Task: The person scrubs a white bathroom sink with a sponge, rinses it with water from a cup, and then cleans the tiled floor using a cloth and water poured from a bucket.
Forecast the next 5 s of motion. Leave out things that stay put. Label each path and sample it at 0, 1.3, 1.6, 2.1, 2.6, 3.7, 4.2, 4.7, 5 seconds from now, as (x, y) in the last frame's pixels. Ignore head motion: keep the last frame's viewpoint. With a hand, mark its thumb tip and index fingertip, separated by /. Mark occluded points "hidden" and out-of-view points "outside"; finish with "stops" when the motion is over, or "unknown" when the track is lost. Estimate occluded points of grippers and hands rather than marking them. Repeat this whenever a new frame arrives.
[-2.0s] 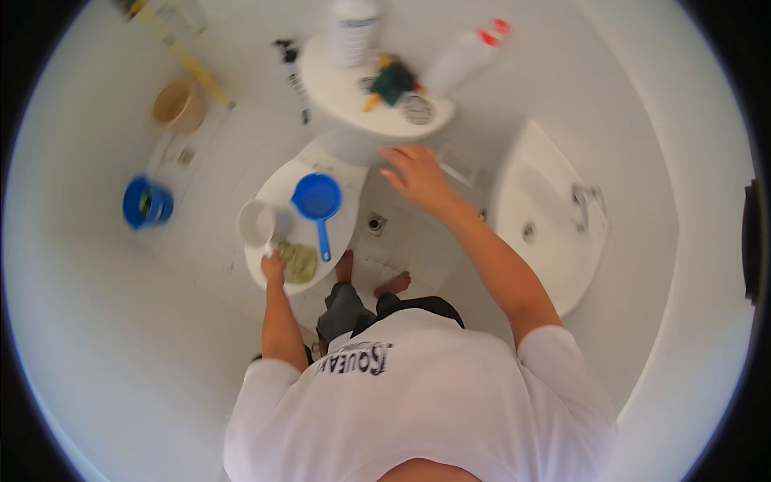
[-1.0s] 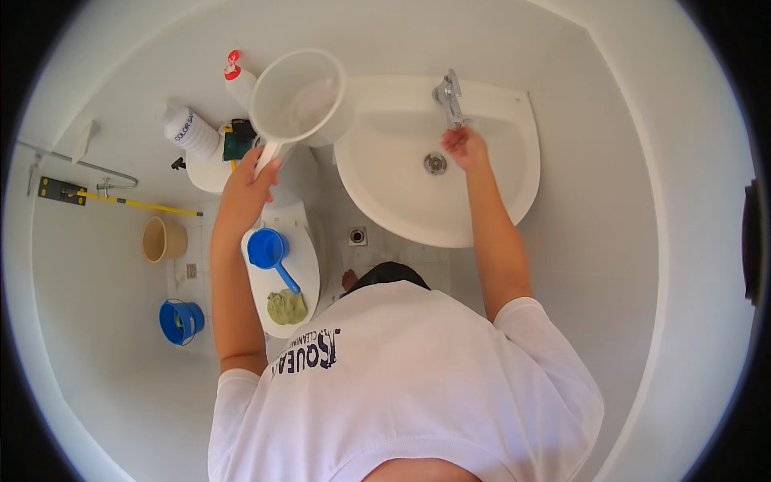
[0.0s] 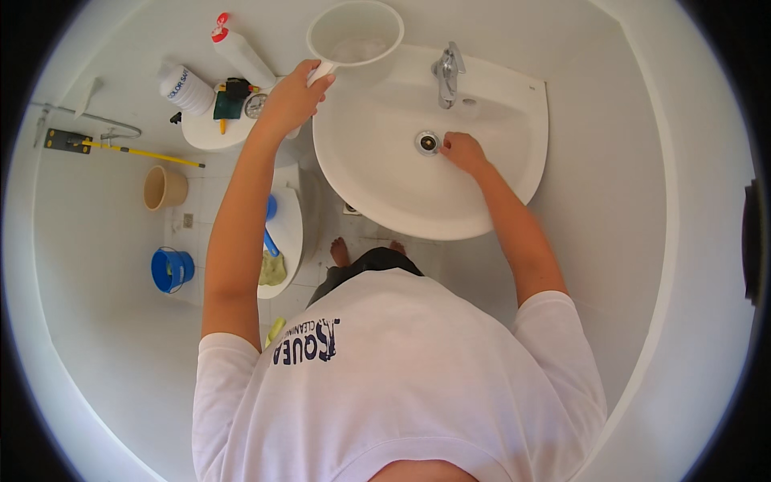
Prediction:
dark green scouring pad: (228, 105) (228, 105) (228, 107) (182, 132) (190, 146) (437, 155) (457, 140) (448, 133) (448, 133)
left hand: (333, 78)/(320, 68) (220, 131)/(210, 132) (230, 110)/(220, 110) (176, 141)/(177, 139) (196, 161)/(199, 153) (327, 151)/(315, 142) (339, 150)/(322, 136) stops
right hand: (440, 149)/(448, 145) (450, 149)/(460, 145) (446, 148)/(456, 146) (457, 136)/(462, 139) (315, 180)/(314, 186) (440, 174)/(441, 150) (456, 163)/(452, 136) (450, 153)/(437, 138) (451, 150)/(437, 135)

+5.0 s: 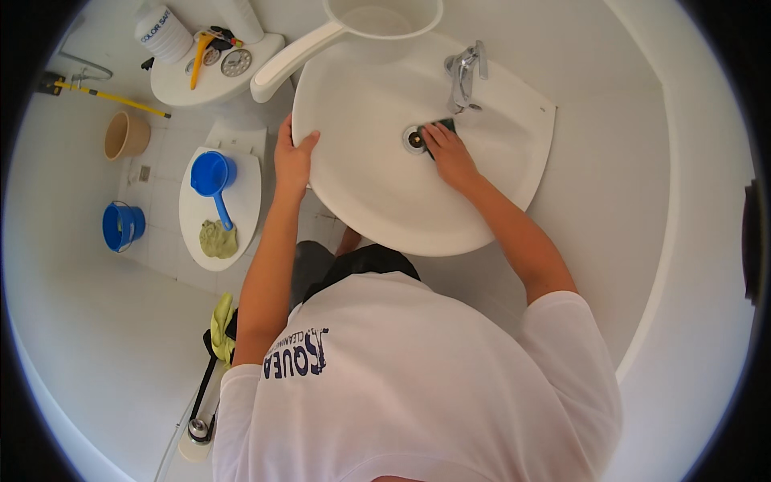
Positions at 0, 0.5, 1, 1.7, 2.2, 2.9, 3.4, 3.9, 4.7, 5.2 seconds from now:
dark green scouring pad: (440, 133) (442, 139) (397, 145) (404, 136) (429, 164) (437, 157) (422, 161) (403, 152) (436, 137) (425, 172)
left hand: (315, 133)/(300, 115) (315, 133)/(301, 116) (317, 133)/(301, 115) (322, 141)/(306, 112) (319, 137)/(302, 113) (316, 137)/(301, 115) (316, 136)/(301, 113) (316, 137)/(302, 115) (219, 60)/(238, 50) (193, 88)/(194, 84)
right hand: (438, 151)/(427, 132) (444, 154)/(431, 135) (396, 166)/(407, 138) (395, 152)/(420, 135) (430, 177)/(421, 153) (441, 170)/(428, 149) (424, 173)/(416, 149) (414, 169)/(411, 142) (439, 153)/(427, 133) (421, 182)/(423, 155)

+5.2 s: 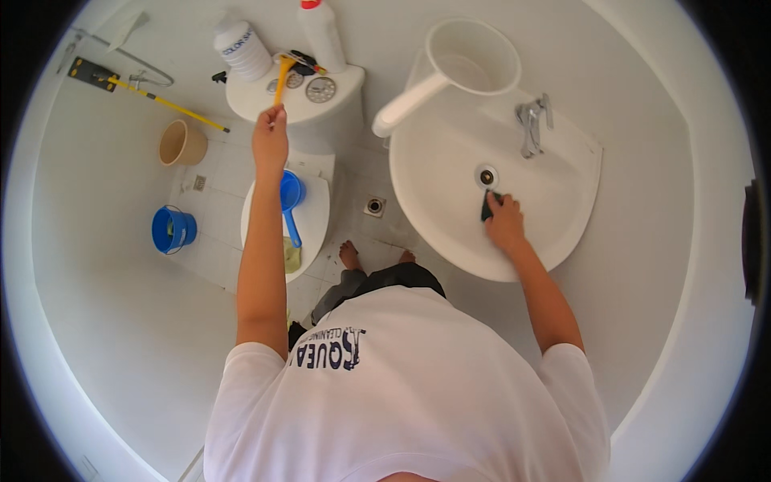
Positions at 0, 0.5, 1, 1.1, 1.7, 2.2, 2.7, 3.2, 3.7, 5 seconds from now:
dark green scouring pad: (490, 205) (473, 228) (470, 60) (459, 65) (516, 169) (454, 166) (457, 179) (457, 166) (464, 159) (505, 187)
small sink drain stopper: hidden hidden (315, 87) (319, 102) (459, 173) hidden hidden hidden (449, 169) (472, 174)
left hand: (286, 110)/(284, 106) (325, 93)/(320, 82) (322, 90)/(313, 89) (320, 104)/(316, 104) (455, 166)/(456, 172) (453, 150)/(466, 164) (444, 144)/(465, 146) (454, 149)/(473, 147) (453, 141)/(480, 148) (467, 175)/(467, 174)
right hand: (486, 214)/(488, 189) (485, 226)/(477, 217) (486, 57)/(481, 53) (471, 63)/(467, 61) (519, 159)/(522, 148) (456, 177)/(460, 167) (436, 183)/(458, 146) (430, 192)/(456, 156) (453, 171)/(474, 139) (499, 180)/(500, 178)

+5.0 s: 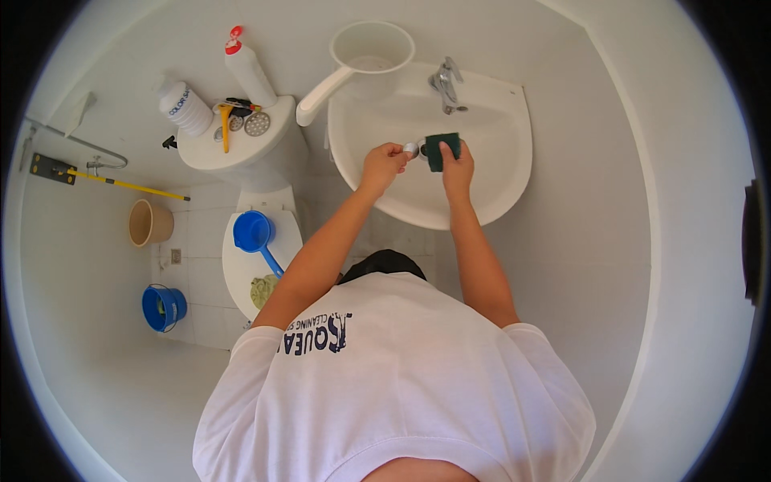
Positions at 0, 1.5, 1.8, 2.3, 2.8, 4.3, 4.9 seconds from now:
dark green scouring pad: (442, 151) (415, 146) (427, 145) (410, 149) (411, 148) (408, 145) (398, 149)
small sink drain stopper: (410, 151) (401, 153) (405, 149) (397, 150) (398, 151) (394, 148) (389, 145)
left hand: (405, 153)/(406, 153) (398, 152)/(398, 149) (398, 148)/(399, 147) (396, 150)/(398, 150) (398, 153)/(396, 152) (392, 147)/(394, 146) (389, 147)/(392, 146)
right hand: (434, 146)/(435, 145) (409, 139)/(415, 140) (424, 138)/(428, 139) (408, 142)/(416, 143) (406, 146)/(412, 149) (402, 145)/(408, 144) (400, 146)/(407, 146)

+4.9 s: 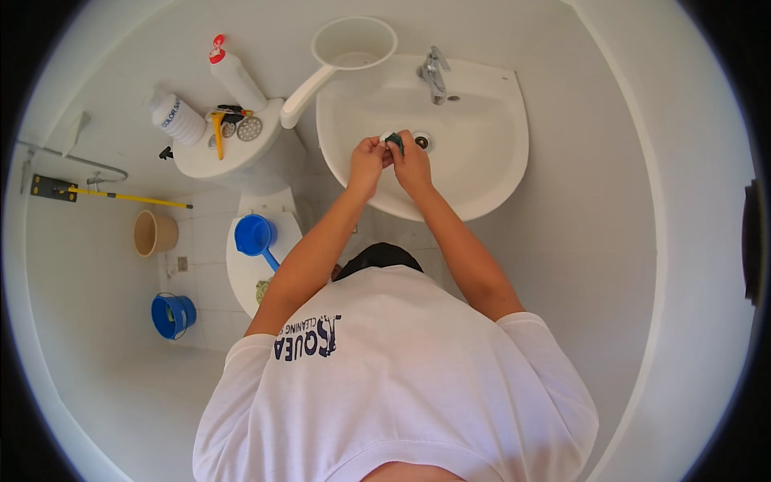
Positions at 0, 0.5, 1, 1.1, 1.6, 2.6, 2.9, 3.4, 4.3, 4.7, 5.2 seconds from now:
dark green scouring pad: (394, 142) (412, 148) (412, 148) (412, 148) (412, 148) (412, 148) (412, 148) (412, 148) (412, 148) (412, 148) (419, 141)
small sink drain stopper: (384, 139) (374, 143) (215, 255) (214, 296) (187, 189) (237, 150) (235, 146) (222, 148) (216, 266) (223, 237) (366, 152)
white bottle with red cap: (237, 80) (237, 80) (265, 66) (252, 80) (144, 69) (236, 56) (226, 55) (221, 61) (247, 79) stops
left hand: (384, 141)/(388, 139) (375, 141)/(377, 140) (214, 254)/(216, 249) (212, 290)/(214, 285) (181, 196)/(187, 187) (233, 157)/(237, 146) (232, 156)/(234, 143) (218, 156)/(221, 141) (213, 268)/(213, 264) (219, 242)/(222, 237) (355, 149)/(366, 148)
right hand: (396, 139)/(402, 139) (374, 79)/(377, 68) (251, 62)/(264, 38) (236, 67)/(255, 46) (139, 80)/(124, 55) (235, 113)/(229, 120) (224, 115)/(222, 121) (222, 111)/(214, 121) (239, 66)/(248, 45) (245, 56)/(254, 41) (418, 152)/(424, 137)

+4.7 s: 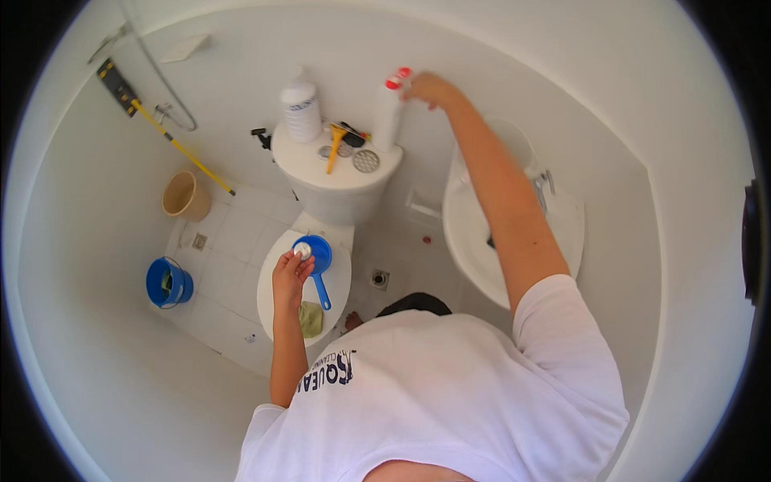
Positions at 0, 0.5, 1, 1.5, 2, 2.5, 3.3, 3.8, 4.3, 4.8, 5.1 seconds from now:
dark green scouring pad: (492, 241) (496, 234) (484, 232) (485, 224) (491, 224) (488, 227) (505, 236) (490, 227) stops
small sink drain stopper: (302, 251) (473, 233) hidden hidden hidden hidden (485, 228) hidden hidden hidden hidden
left hand: (297, 253)/(300, 250) (468, 227)/(472, 229) (478, 226)/(481, 224) (477, 217)/(484, 224) (480, 221)/(486, 226) (479, 225)/(484, 228) (481, 225)/(485, 226) (479, 227)/(483, 228) (482, 228)/(485, 232) stops
right hand: (402, 98)/(410, 88) (492, 243)/(498, 231) (489, 235)/(490, 229) (488, 219)/(487, 218) (492, 219)/(490, 219) (491, 221)/(486, 223) (511, 229)/(504, 225) (491, 221)/(488, 225) (494, 223)/(491, 229) stops

